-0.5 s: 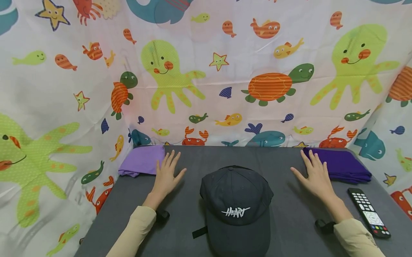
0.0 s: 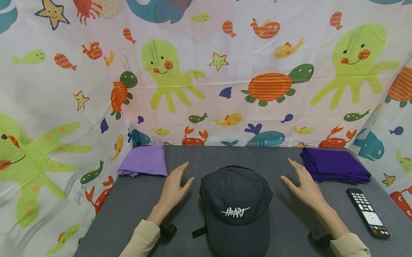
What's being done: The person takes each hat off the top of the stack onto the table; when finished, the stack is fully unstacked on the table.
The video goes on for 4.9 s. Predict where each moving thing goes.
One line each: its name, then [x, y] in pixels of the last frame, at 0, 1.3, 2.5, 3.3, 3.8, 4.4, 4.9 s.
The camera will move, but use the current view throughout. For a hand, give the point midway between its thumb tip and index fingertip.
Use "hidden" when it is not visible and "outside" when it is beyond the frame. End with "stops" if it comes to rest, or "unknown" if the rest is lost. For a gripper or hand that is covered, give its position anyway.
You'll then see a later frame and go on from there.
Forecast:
gray cap with white HEART logo: [236, 208] [236, 208] [235, 209] [226, 197] [219, 188] [206, 174] [197, 159]
left hand: [193, 169] [204, 190] [209, 195] [200, 183] [195, 177] [182, 165] [174, 154]
right hand: [285, 167] [273, 193] [264, 201] [257, 186] [250, 180] [236, 168] [226, 154]

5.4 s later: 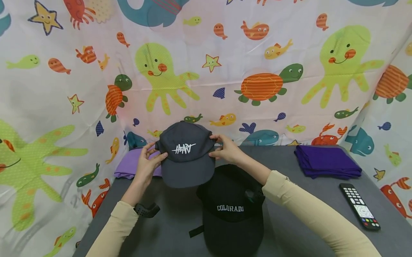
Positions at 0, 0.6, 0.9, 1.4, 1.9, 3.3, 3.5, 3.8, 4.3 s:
gray cap with white HEART logo: [186, 151] [180, 147] [180, 148] [182, 152] [184, 156] [185, 160] stops
left hand: [163, 147] [161, 144] [161, 144] [165, 149] [168, 151] [169, 154] stops
right hand: [211, 145] [203, 143] [201, 143] [200, 147] [202, 149] unknown

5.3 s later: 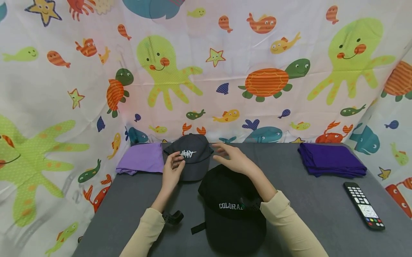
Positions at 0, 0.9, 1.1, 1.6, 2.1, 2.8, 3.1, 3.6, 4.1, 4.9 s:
left hand: [184, 156] [202, 171] [205, 173] [207, 177] [206, 182] [209, 186] [209, 186] [210, 186] [210, 186] [210, 183]
right hand: [214, 151] [242, 161] [247, 164] [258, 173] [262, 180] [259, 192] [259, 194] [258, 195] [259, 195] [261, 190]

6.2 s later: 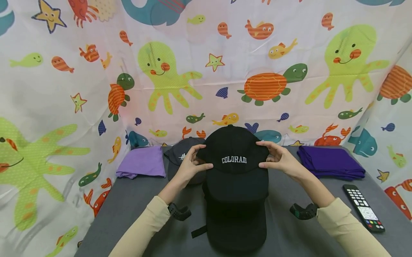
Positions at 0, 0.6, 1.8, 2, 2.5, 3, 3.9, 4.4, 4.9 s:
black COLORADO cap: [235, 161] [232, 145] [233, 141] [233, 144] [232, 150] [235, 154] stops
left hand: [210, 155] [209, 141] [215, 135] [215, 137] [215, 143] [219, 148] [218, 150] [214, 151] [211, 156]
right hand: [260, 153] [255, 139] [252, 134] [252, 137] [250, 145] [253, 149] [255, 151] [258, 152] [262, 155]

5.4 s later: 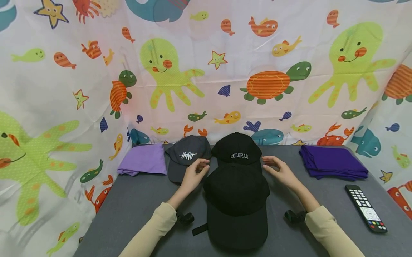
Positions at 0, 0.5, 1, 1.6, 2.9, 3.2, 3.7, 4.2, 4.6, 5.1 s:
plain black cap: [237, 208] [237, 208] [237, 208] [237, 208] [239, 211] [240, 211] [243, 208] [245, 201] [250, 194] [258, 185]
left hand: [211, 163] [209, 174] [208, 181] [212, 187] [215, 188] [216, 188] [218, 185] [220, 178] [224, 174] [231, 168]
right hand: [264, 161] [264, 168] [266, 175] [266, 184] [267, 193] [268, 193] [271, 190] [274, 189] [280, 183] [289, 176]

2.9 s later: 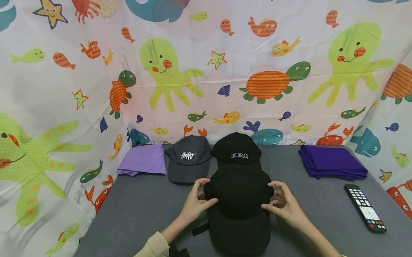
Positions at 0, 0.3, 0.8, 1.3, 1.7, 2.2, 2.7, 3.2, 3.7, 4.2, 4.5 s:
plain black cap: [239, 211] [240, 211] [243, 208] [245, 201] [249, 194] [258, 185] [271, 174] [284, 167] [293, 161] [291, 161] [288, 161]
left hand: [215, 188] [216, 188] [218, 185] [220, 178] [224, 174] [231, 167] [242, 158] [255, 153] [265, 148] stops
right hand: [267, 193] [267, 193] [271, 190] [274, 188] [280, 183] [289, 176] [301, 168] [313, 162] [321, 158] [318, 158] [314, 157]

